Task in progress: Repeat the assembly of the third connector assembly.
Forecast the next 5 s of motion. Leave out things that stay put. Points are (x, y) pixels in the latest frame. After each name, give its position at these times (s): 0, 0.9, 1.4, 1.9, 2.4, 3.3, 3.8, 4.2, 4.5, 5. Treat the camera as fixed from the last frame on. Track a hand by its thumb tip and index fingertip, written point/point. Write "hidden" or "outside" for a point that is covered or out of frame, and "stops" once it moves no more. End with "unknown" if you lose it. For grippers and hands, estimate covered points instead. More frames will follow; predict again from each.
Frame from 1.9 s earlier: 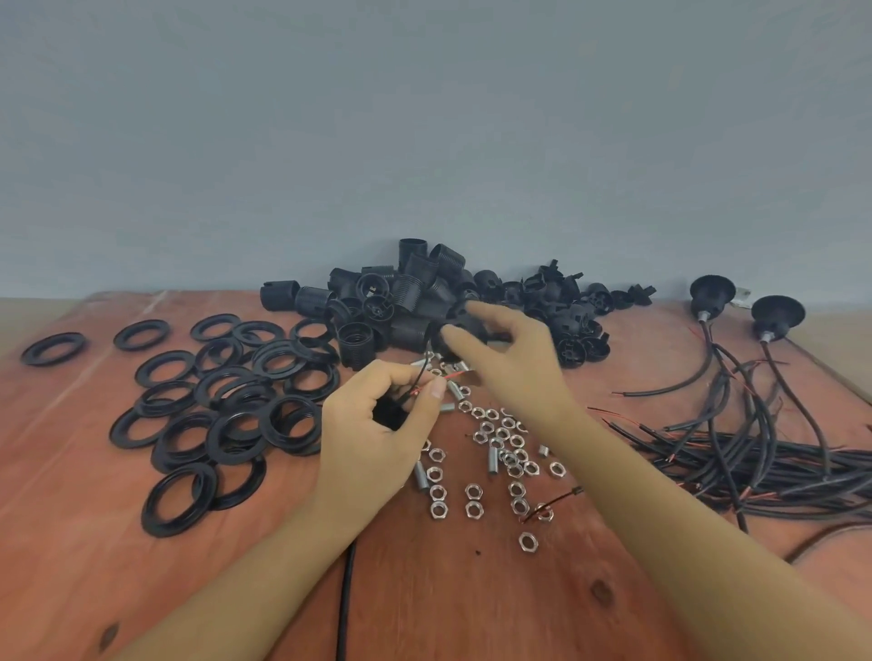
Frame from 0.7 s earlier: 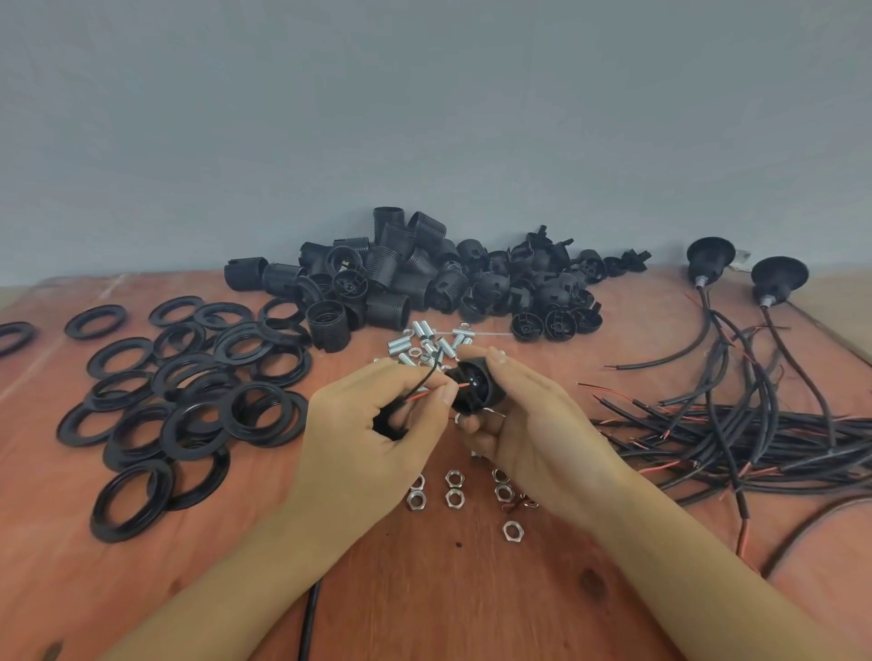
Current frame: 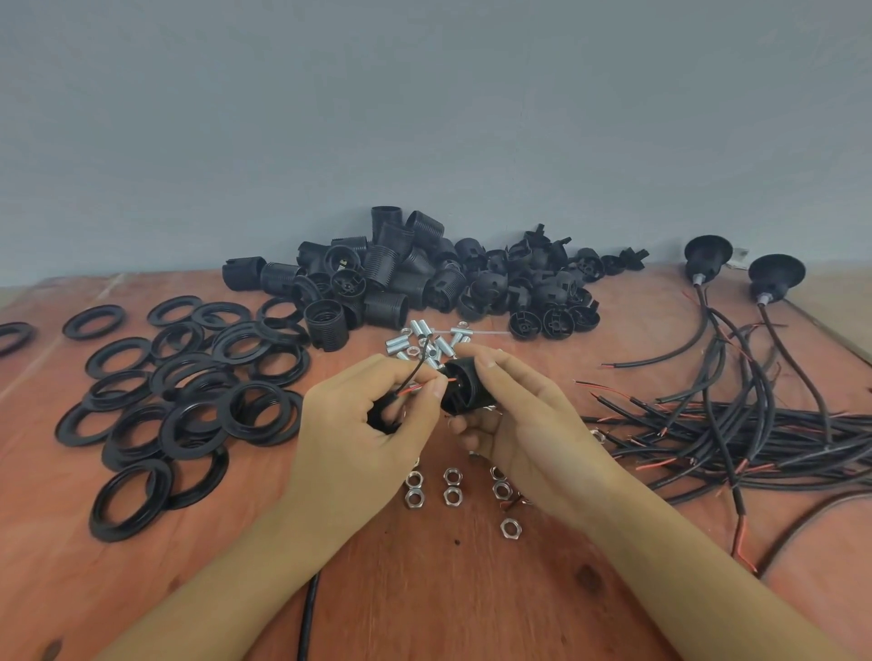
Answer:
black cable with socket cap: (383, 414) (390, 425) (386, 419) (387, 420) (391, 422) (396, 429) (399, 433) (394, 422) stops
black threaded socket body: (467, 386) (479, 380) (481, 376) (480, 386) (475, 387) (486, 386) (487, 389) (488, 386) (477, 382) (478, 386)
left hand: (434, 374)/(437, 384) (435, 380)/(437, 386) (434, 374)/(438, 385) (439, 380)/(438, 392) (438, 383)/(440, 395) (445, 386)/(446, 392) (447, 390)/(451, 396) (446, 385)/(453, 388) (437, 379)/(441, 385) (436, 386)/(441, 387)
right hand: (473, 364)/(440, 356) (461, 367)/(462, 345) (469, 368)/(467, 350) (483, 352)/(445, 349) (474, 358)/(441, 350) (467, 363)/(459, 363) (465, 367)/(458, 372) (469, 359)/(459, 366) (478, 363)/(455, 349) (465, 367)/(455, 346)

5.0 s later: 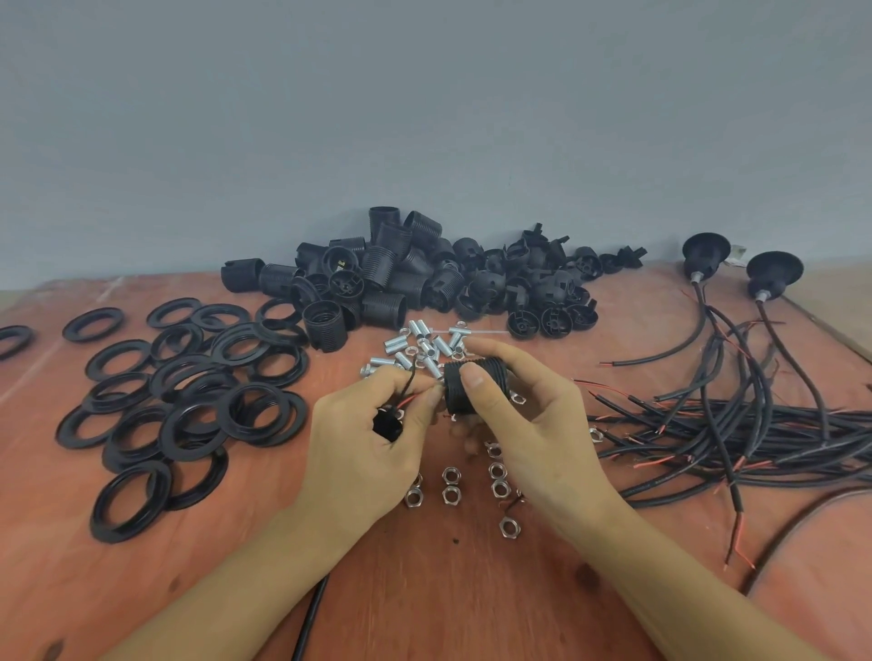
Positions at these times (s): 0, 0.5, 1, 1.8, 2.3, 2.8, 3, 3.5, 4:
black cable with socket cap: (387, 424) (382, 412) (402, 433) (389, 415) (394, 418) (391, 416) (390, 417) (394, 424) (387, 417)
black threaded socket body: (476, 386) (490, 382) (495, 402) (487, 400) (486, 399) (483, 403) (485, 399) (481, 403) (487, 394)
left hand: (434, 386)/(439, 387) (429, 374)/(423, 357) (463, 410)/(468, 391) (441, 385)/(447, 374) (441, 387)/(447, 382) (438, 389)/(441, 386) (439, 390)/(444, 389) (441, 388)/(446, 387) (442, 379)/(450, 378)
right hand: (463, 367)/(453, 346) (493, 378)/(488, 355) (487, 361)/(484, 370) (489, 359)/(481, 359) (491, 359)/(480, 359) (479, 361)/(462, 357) (484, 363)/(462, 357) (476, 366)/(458, 373) (481, 360)/(476, 345)

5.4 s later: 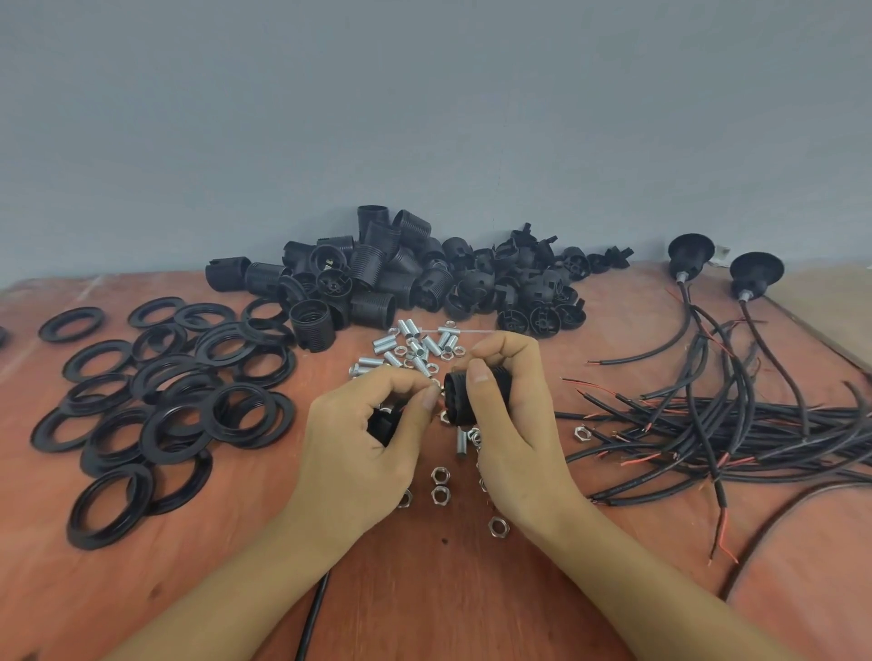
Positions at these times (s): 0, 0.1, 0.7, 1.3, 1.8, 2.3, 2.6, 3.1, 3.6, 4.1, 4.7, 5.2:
black cable with socket cap: (383, 425) (384, 426) (387, 421) (388, 427) (392, 402) (427, 406) (435, 407) (445, 410) (436, 398) (442, 404) (425, 383) (434, 370)
black threaded socket body: (477, 395) (478, 395) (479, 396) (478, 402) (493, 378) (506, 372) (483, 386) (483, 388) (467, 384) (473, 398) (462, 376) (477, 361)
left hand: (433, 387)/(441, 393) (435, 388)/(441, 393) (433, 384)/(440, 393) (439, 390)/(445, 400) (467, 411)/(427, 353) (438, 374)/(460, 354) (463, 409)/(468, 378) (481, 417)/(469, 439) (435, 384)/(431, 385) (452, 404)/(475, 404) (463, 398)/(454, 365) (472, 386)/(463, 385)
right hand: (470, 364)/(464, 361) (471, 366)/(465, 363) (470, 363)/(465, 365) (468, 375)/(462, 376) (484, 336)/(501, 340) (526, 323)/(481, 332) (487, 340)/(457, 318) (485, 340)/(456, 315) (467, 355)/(448, 324) (471, 343)/(478, 392) (453, 330)/(447, 362) (533, 306)/(448, 347)

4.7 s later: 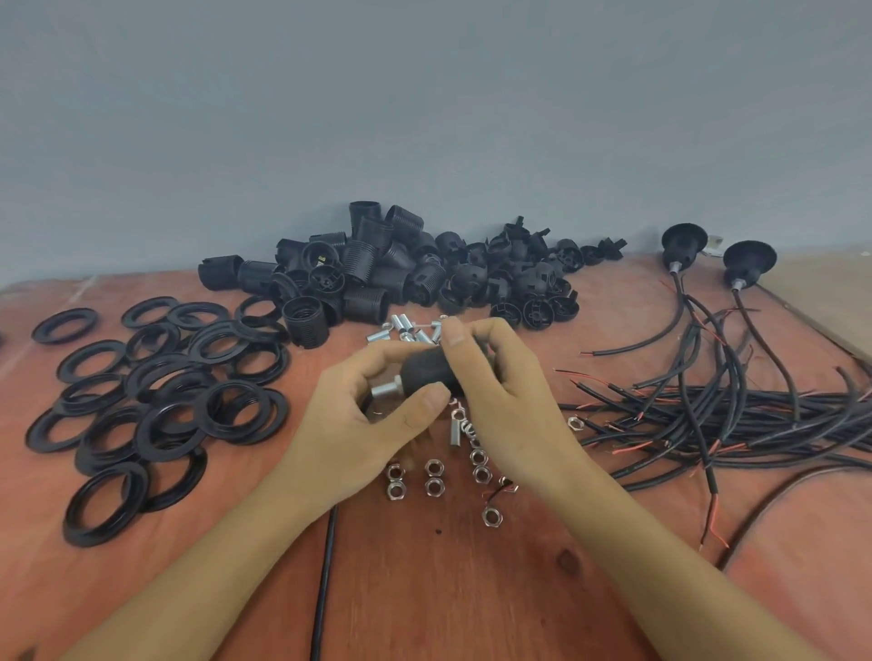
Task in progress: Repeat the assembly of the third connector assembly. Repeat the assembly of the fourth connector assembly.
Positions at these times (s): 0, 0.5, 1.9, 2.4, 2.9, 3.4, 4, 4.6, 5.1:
black cable with socket cap: (416, 376) (428, 365) (347, 444) (362, 411) (352, 409) (346, 404) (344, 392) (363, 391) (660, 250)
black threaded socket body: (452, 368) (473, 355) (382, 412) (398, 388) (389, 386) (384, 381) (378, 371) (387, 357) (657, 224)
black plastic ring: (233, 410) hidden hidden (447, 341) (408, 367) (406, 371) (399, 362) (399, 341) (657, 211)
left hand: (453, 390)/(444, 358) (461, 377)/(452, 377) (392, 438)/(380, 396) (413, 425)/(387, 364) (399, 410)/(392, 367) (396, 404)/(391, 348) (389, 394)/(379, 336) (402, 402)/(379, 328) (381, 410)/(380, 380)
right hand: (442, 323)/(438, 355) (521, 297)/(438, 340) (344, 330)/(354, 277) (475, 309)/(446, 305) (436, 385)/(434, 362) (455, 338)/(420, 372) (443, 327)/(407, 380) (393, 362)/(403, 354) (636, 245)/(664, 227)

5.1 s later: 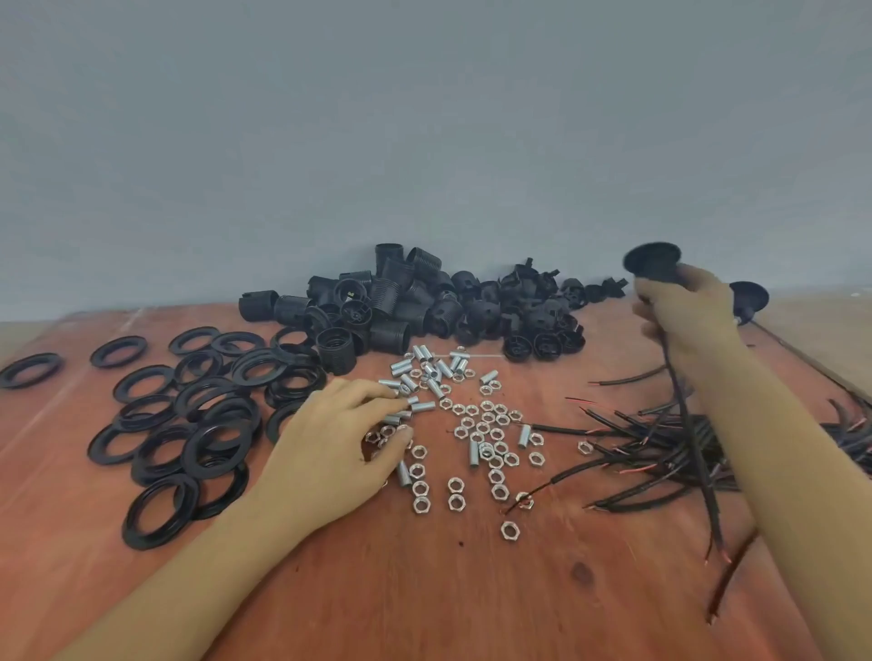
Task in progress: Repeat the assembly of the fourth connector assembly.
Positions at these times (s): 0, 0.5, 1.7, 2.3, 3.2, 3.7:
black cable with socket cap: (658, 290) hidden (662, 312) stops
black threaded socket body: (654, 267) hidden (657, 300) stops
black plastic ring: (653, 256) hidden (655, 294) stops
left hand: (408, 430)/(406, 404) (402, 435)/(404, 412) (401, 457)/(394, 448) (401, 457)/(405, 443) (423, 450)/(427, 434) (413, 446)/(429, 425)
right hand: (636, 285)/(661, 269) (612, 264)/(610, 241) (442, 369)/(439, 371) (449, 378)/(446, 377) (440, 391)/(433, 387) (441, 390)/(434, 385)

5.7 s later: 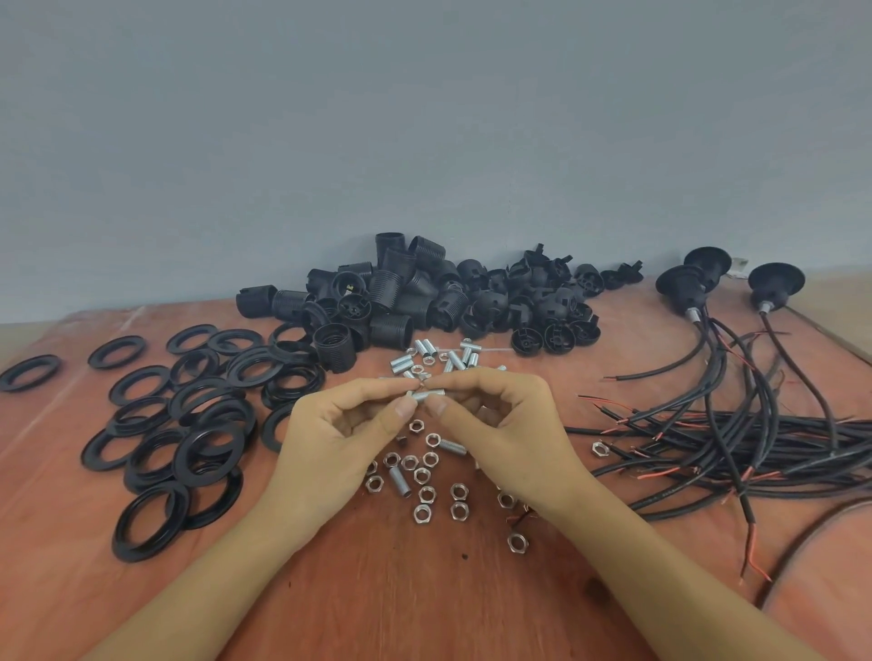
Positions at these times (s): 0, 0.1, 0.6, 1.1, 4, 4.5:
right hand: (432, 400)/(422, 385) (432, 398)/(423, 382) (429, 403)/(415, 392) (430, 406)/(417, 399) (427, 379)/(419, 445) (423, 383)/(426, 429)

